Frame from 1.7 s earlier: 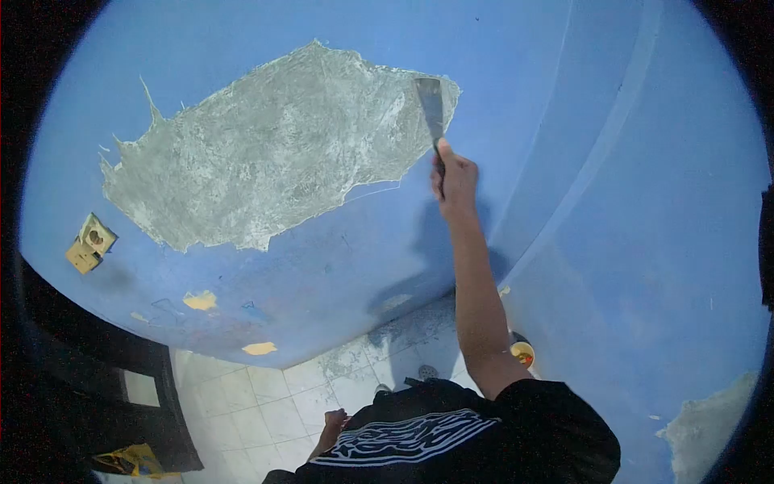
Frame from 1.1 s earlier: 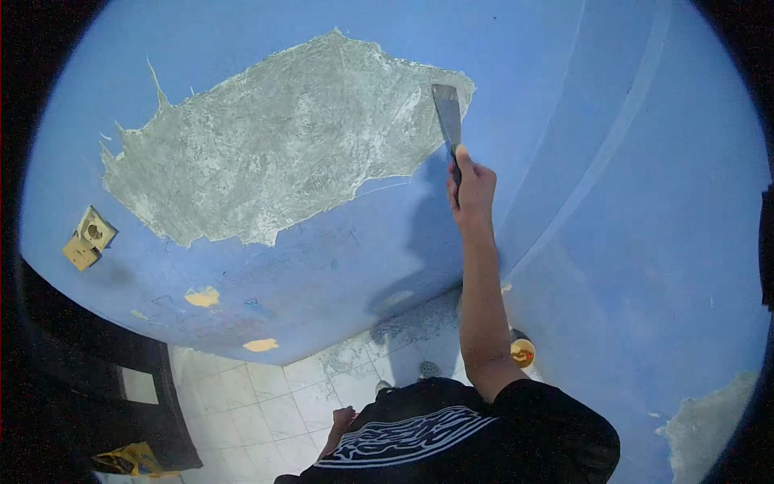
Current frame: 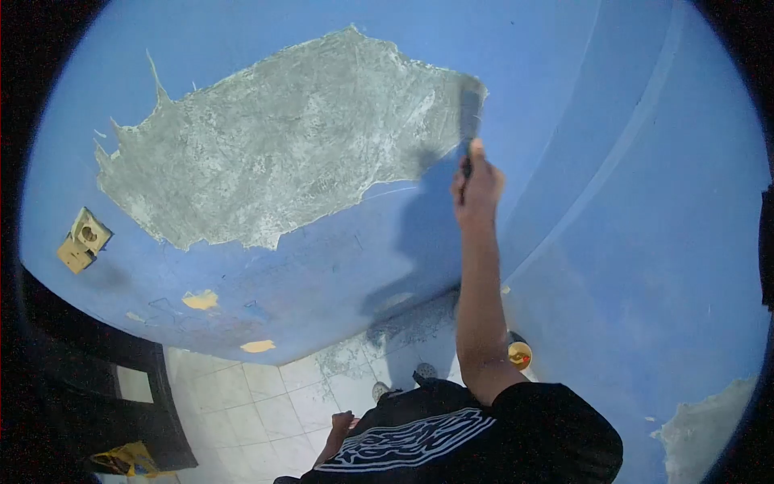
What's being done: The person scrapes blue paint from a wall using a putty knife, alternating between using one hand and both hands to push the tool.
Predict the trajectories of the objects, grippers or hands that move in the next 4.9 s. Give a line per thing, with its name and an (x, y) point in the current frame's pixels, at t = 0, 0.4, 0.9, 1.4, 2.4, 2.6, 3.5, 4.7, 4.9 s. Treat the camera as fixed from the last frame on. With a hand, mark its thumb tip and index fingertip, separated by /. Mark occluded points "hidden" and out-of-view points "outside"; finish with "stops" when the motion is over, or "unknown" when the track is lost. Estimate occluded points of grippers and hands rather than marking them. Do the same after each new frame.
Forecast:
metal putty knife with black handle: (469, 133) (480, 130) (465, 138) (461, 146) (515, 112) (474, 156) (476, 153) (455, 145) (486, 66)
right hand: (475, 144)/(461, 167) (487, 140)/(475, 162) (471, 148)/(457, 160) (472, 158)/(457, 168) (522, 127)/(500, 134) (483, 165)/(468, 173) (490, 158)/(473, 171) (464, 157)/(455, 173) (492, 84)/(474, 102)

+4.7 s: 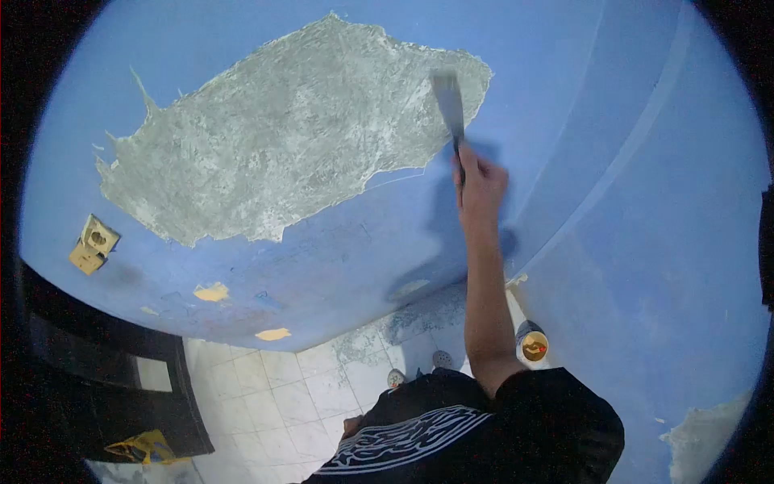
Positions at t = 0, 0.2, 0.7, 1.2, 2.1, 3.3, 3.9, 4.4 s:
metal putty knife with black handle: (456, 131) (479, 43) (455, 114) (500, 120) (481, 143) (454, 151) (472, 144) (470, 151)
left hand: (363, 409)/(359, 408) (369, 413)/(364, 412) (371, 414)/(368, 412) (364, 403)/(361, 403) (365, 405)/(363, 406) (398, 464)/(403, 465) (391, 454)/(393, 456) (392, 447)/(391, 449)
right hand: (466, 143)/(458, 161) (487, 62)/(470, 83) (471, 128)/(460, 152) (505, 128)/(493, 151) (491, 144)/(483, 168) (461, 153)/(454, 180) (476, 144)/(468, 173) (476, 159)/(472, 191)

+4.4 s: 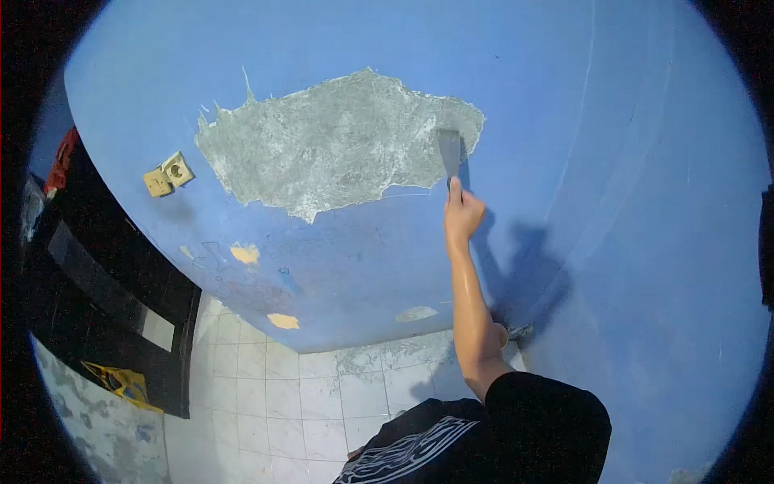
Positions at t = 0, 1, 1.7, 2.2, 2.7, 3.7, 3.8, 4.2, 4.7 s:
metal putty knife with black handle: (452, 169) (464, 144) (463, 159) (455, 162) (456, 161) (461, 167) (460, 150) (456, 142) (456, 133)
left hand: (354, 442)/(353, 445) (369, 451)/(365, 451) (366, 452)/(362, 450) unknown
right hand: (455, 175)/(453, 201) (465, 150)/(460, 174) (465, 167)/(461, 189) (459, 170)/(459, 196) (460, 173)/(461, 196) (461, 176)/(458, 198) (456, 150)/(456, 171) (457, 146)/(458, 170) (459, 143)/(464, 166)

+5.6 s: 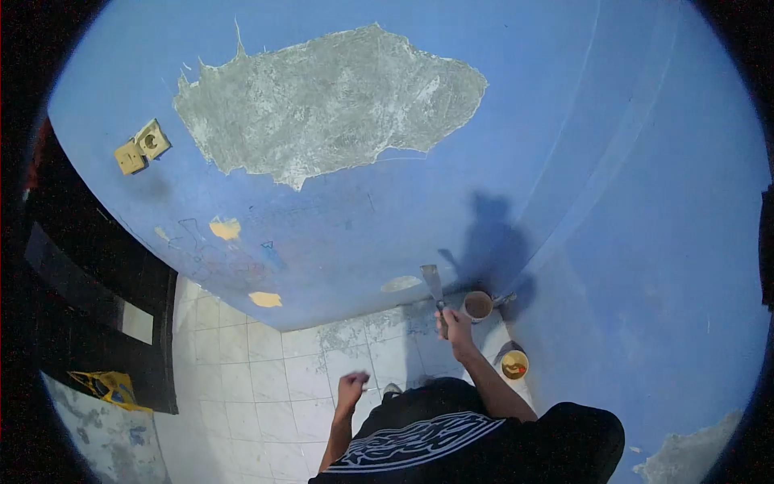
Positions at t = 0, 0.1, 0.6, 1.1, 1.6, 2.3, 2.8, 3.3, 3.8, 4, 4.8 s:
metal putty knife with black handle: (437, 295) (428, 290) (413, 201) (444, 105) (449, 103) (448, 101) (447, 99) (461, 125) (452, 127) (445, 98) (448, 99)
left hand: (363, 374)/(367, 376) (378, 350)/(385, 351) (411, 220)/(411, 210) (449, 117)/(444, 109) (454, 115)/(449, 106) (456, 112)/(451, 106) (450, 115)/(448, 107) (455, 144)/(455, 139) (452, 141)/(460, 135) (433, 122)/(444, 122) (445, 109)/(454, 114)
right hand: (443, 307)/(437, 317) (430, 306)/(420, 310) (436, 215)/(438, 208) (419, 104)/(432, 100) (423, 96)/(443, 97) (423, 93)/(444, 94) (421, 93)/(434, 90) (471, 91)/(468, 94) (496, 78)/(491, 79) (446, 106)/(444, 98) (418, 104)/(437, 98)

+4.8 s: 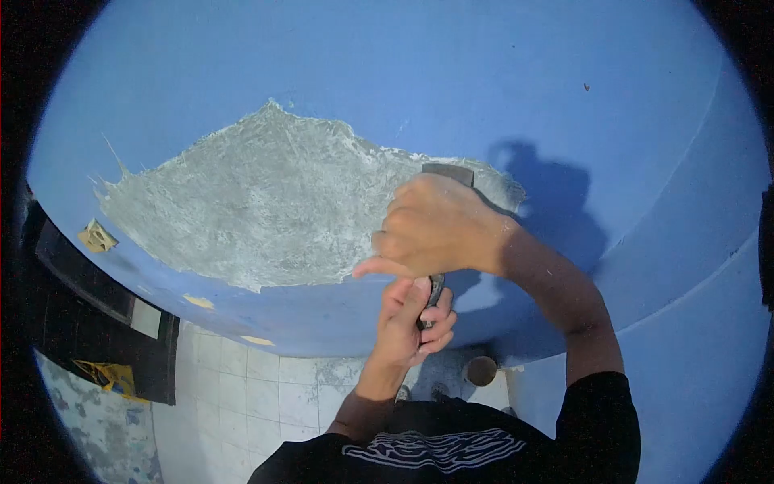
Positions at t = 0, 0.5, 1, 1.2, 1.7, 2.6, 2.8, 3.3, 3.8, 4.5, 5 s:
metal putty knife with black handle: (437, 252) (438, 243) (430, 246) (429, 245) (417, 247) (427, 257) (435, 262) (434, 267) stops
left hand: (425, 276)/(442, 286) (422, 272)/(439, 287) (414, 270)/(424, 291) (410, 266)/(432, 270) (407, 270)/(415, 296) (400, 320)/(400, 344) (426, 359)/(415, 377) (415, 407)/(404, 400) (388, 437)/(377, 426) (416, 434)/(412, 432) (402, 450)/(399, 436)
right hand: (371, 271)/(420, 240) (373, 273)/(418, 243) (357, 268)/(403, 237) (358, 267)/(404, 238) (347, 269)/(394, 236) (350, 260)/(403, 242) (355, 266)/(407, 243) (356, 260)/(401, 237) (355, 265)/(408, 240) (356, 269)/(401, 239) (356, 268)/(400, 236)

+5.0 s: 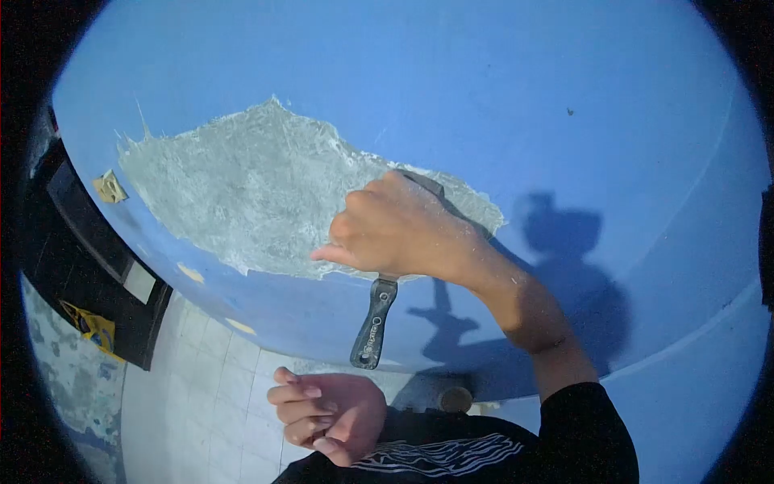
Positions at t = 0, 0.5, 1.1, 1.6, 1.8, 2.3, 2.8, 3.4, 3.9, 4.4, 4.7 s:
metal putty knife with black handle: (389, 272) (380, 278) (381, 282) (383, 279) (382, 280) (389, 280) (384, 280) (366, 274) (383, 271) (382, 270) (389, 279)
left hand: (324, 438)/(326, 425) (296, 386)/(302, 388) (301, 403)/(306, 387) (287, 404)/(290, 398) (280, 410)/(283, 408) (322, 370)/(325, 369) (274, 415)/(279, 401) (293, 366)/(288, 374) (263, 364)/(263, 370) (311, 353)/(306, 361) (369, 308)/(378, 289)
right hand: (320, 256)/(369, 237) (310, 252)/(368, 244) (309, 253)/(370, 246) (311, 251)/(368, 242) (309, 248)/(370, 243) (310, 252)/(379, 247) (307, 242)/(376, 237) (305, 233)/(367, 237) (318, 233)/(369, 232) (318, 231)/(374, 235) (325, 246)/(372, 242)

